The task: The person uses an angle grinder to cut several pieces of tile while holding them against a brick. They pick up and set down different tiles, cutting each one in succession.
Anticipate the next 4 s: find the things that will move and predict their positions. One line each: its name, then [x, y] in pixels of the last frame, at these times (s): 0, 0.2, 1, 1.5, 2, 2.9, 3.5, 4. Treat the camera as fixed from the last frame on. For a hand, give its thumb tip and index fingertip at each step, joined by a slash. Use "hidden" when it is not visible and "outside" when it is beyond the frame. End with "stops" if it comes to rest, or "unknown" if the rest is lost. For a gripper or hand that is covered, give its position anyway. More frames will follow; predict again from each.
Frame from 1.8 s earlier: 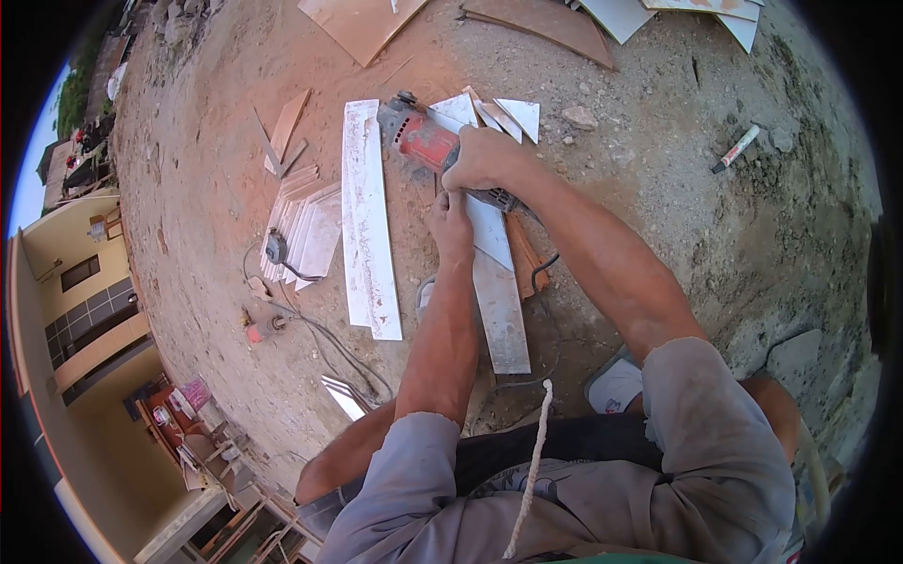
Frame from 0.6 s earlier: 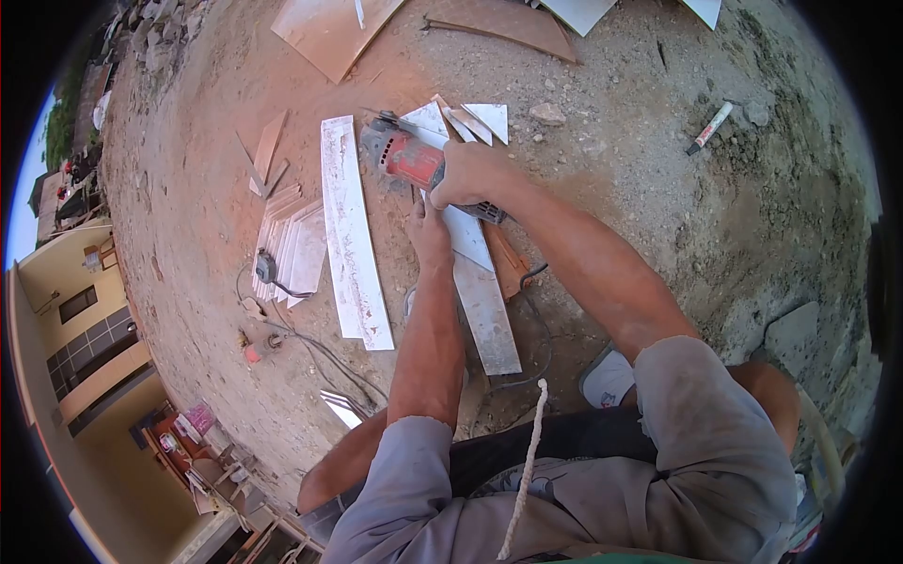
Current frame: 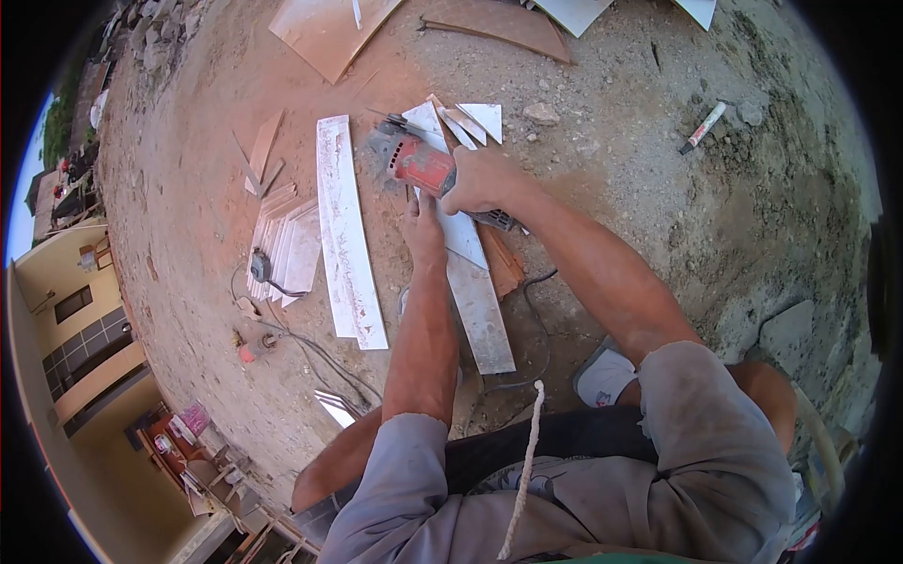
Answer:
red angle grinder: [430, 168] [436, 171] [456, 180] [470, 187] [450, 176] [402, 163] [403, 160] [402, 156]
left hand: [424, 190]/[434, 187] [425, 189]/[432, 187] [424, 190]/[430, 187] [421, 189]/[436, 197] [422, 188]/[435, 191] [469, 214]/[433, 197] [482, 239]/[417, 226] [483, 237]/[418, 225]
right hand: [457, 209]/[469, 170] [463, 211]/[475, 173] [488, 222]/[497, 184] [496, 229]/[506, 189] [477, 218]/[490, 178] [429, 200]/[443, 163] stops

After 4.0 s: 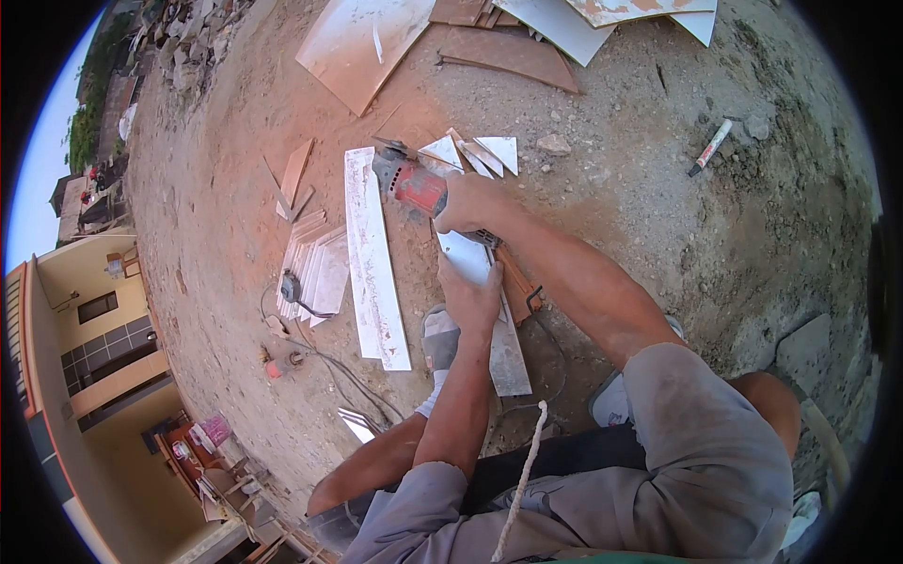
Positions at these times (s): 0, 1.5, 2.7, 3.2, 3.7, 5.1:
red angle grinder: [423, 189] [439, 192] [451, 198] [459, 203] [465, 205] [483, 215]
left hand: [500, 265]/[440, 253] [500, 266]/[441, 258] [503, 279]/[445, 272] stops
right hand: [450, 227]/[460, 198] [463, 232]/[473, 205] [476, 242]/[489, 203] [484, 245]/[498, 207] [490, 249]/[503, 210] [508, 256]/[520, 216]

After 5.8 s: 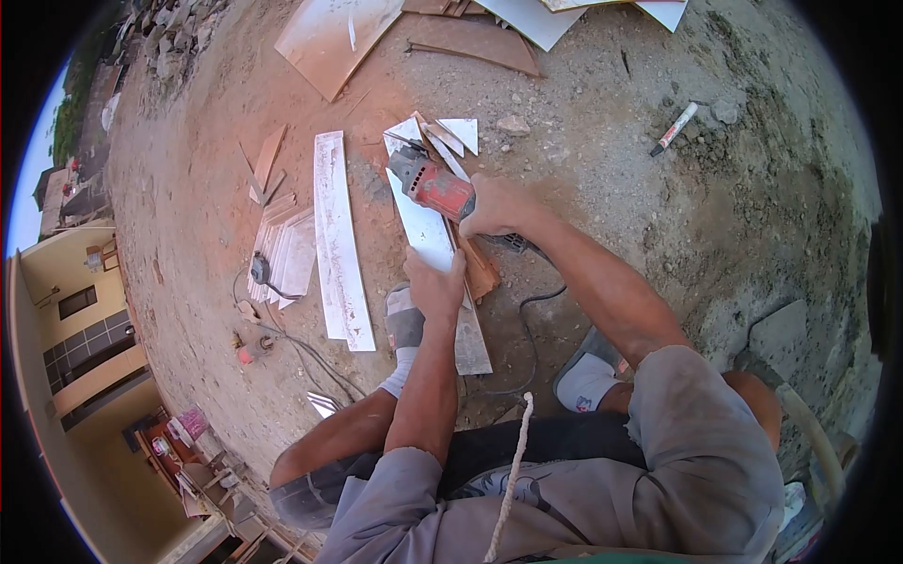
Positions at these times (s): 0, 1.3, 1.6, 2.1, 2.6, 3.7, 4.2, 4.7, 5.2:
red angle grinder: [447, 193] [436, 188] [433, 185] [429, 183] [426, 180] [419, 174] [397, 158] [455, 94] [452, 104]
left hand: [460, 253]/[406, 248] [460, 254]/[406, 248] [461, 255]/[406, 247] [461, 255]/[407, 247] [461, 255]/[407, 249] [461, 254]/[407, 249] [461, 254]/[407, 249] [456, 246]/[408, 239] [451, 228]/[410, 230]
right hand: [471, 230]/[481, 194] [459, 225]/[473, 189] [456, 226]/[471, 191] [453, 222]/[468, 194] [450, 219]/[465, 193] [442, 214]/[456, 189] [419, 200]/[435, 175] [459, 138]/[465, 108] [456, 148]/[464, 118]

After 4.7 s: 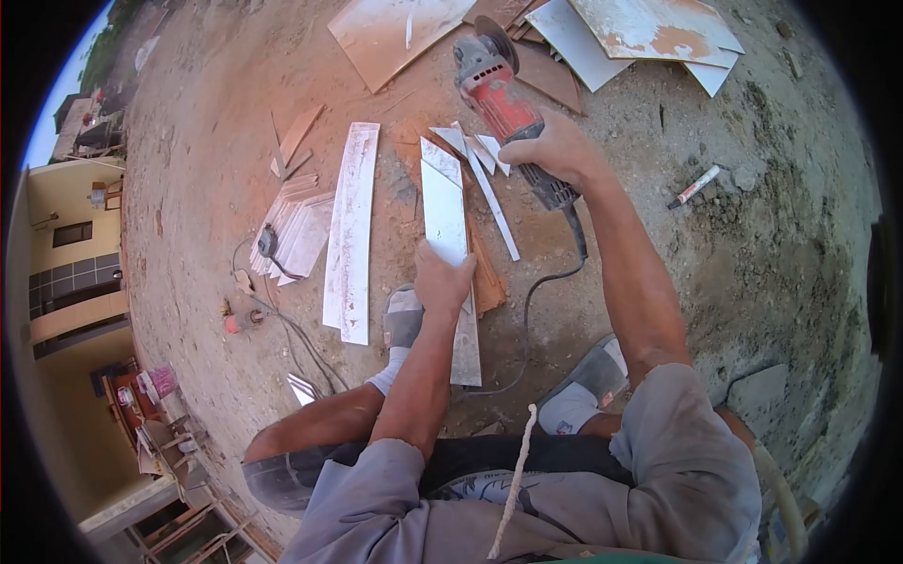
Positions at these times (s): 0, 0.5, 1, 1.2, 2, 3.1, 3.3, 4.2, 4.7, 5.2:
red angle grinder: [509, 116] [503, 124] [496, 123] [489, 121] [492, 124] [563, 88] [638, 102] [592, 193] [561, 207] [561, 204]
long white tile strip with angled end: [450, 261] [451, 261] [451, 259] [450, 259] [450, 256] [425, 209] [418, 170] [441, 204] stops
left hand: [472, 259]/[426, 243] [470, 241]/[429, 235] [471, 215]/[424, 209] [471, 212]/[426, 210] [472, 209]/[425, 205] [454, 162]/[420, 159] [458, 138]/[432, 121] [460, 247]/[494, 238] [451, 254]/[492, 245] [487, 220]/[416, 211]
right hand: [506, 158]/[513, 131] [500, 167]/[509, 140] [492, 167]/[505, 138] [488, 166]/[501, 138] [492, 169]/[502, 141] [543, 136]/[563, 108] [607, 143]/[622, 120] [556, 244]/[592, 206] [528, 253]/[561, 216] [528, 256]/[554, 221]

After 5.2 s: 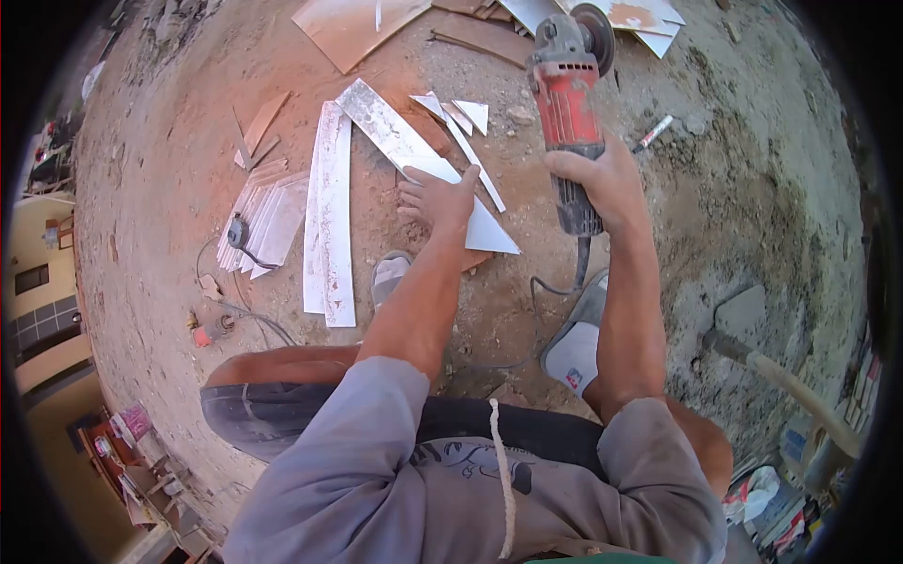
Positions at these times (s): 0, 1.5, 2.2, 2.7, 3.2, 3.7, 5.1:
red angle grinder: [570, 118] [553, 139] [542, 171] [543, 177] [543, 178] [544, 176] [525, 188]
left hand: [473, 173]/[401, 172] [458, 207]/[394, 177] [462, 220]/[404, 197] [462, 216]/[408, 200] [461, 219]/[403, 198] [444, 201]/[413, 196] [467, 238]/[410, 211]
right hand: [550, 160]/[561, 139] [532, 169]/[544, 148] [518, 198]/[531, 175] [520, 206]/[533, 188] [522, 210]/[533, 189] [524, 210]/[535, 201] [505, 237]/[519, 191]

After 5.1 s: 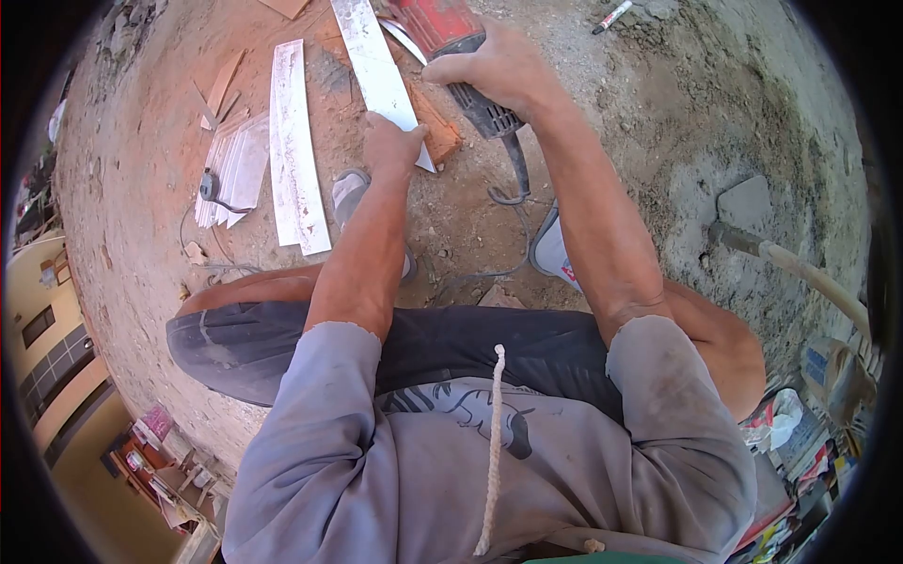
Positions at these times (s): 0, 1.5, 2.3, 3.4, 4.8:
red angle grinder: [449, 35] [455, 38] [467, 34] [389, 78] [361, 72]
left hand: [425, 130]/[364, 116] [423, 129]/[365, 114] [385, 106]/[356, 113] [375, 102]/[374, 124] [375, 114]/[372, 125]
right hand: [432, 78]/[449, 47] [443, 80]/[461, 53] [460, 76]/[483, 40] [403, 105]/[419, 79] [384, 94]/[396, 78]

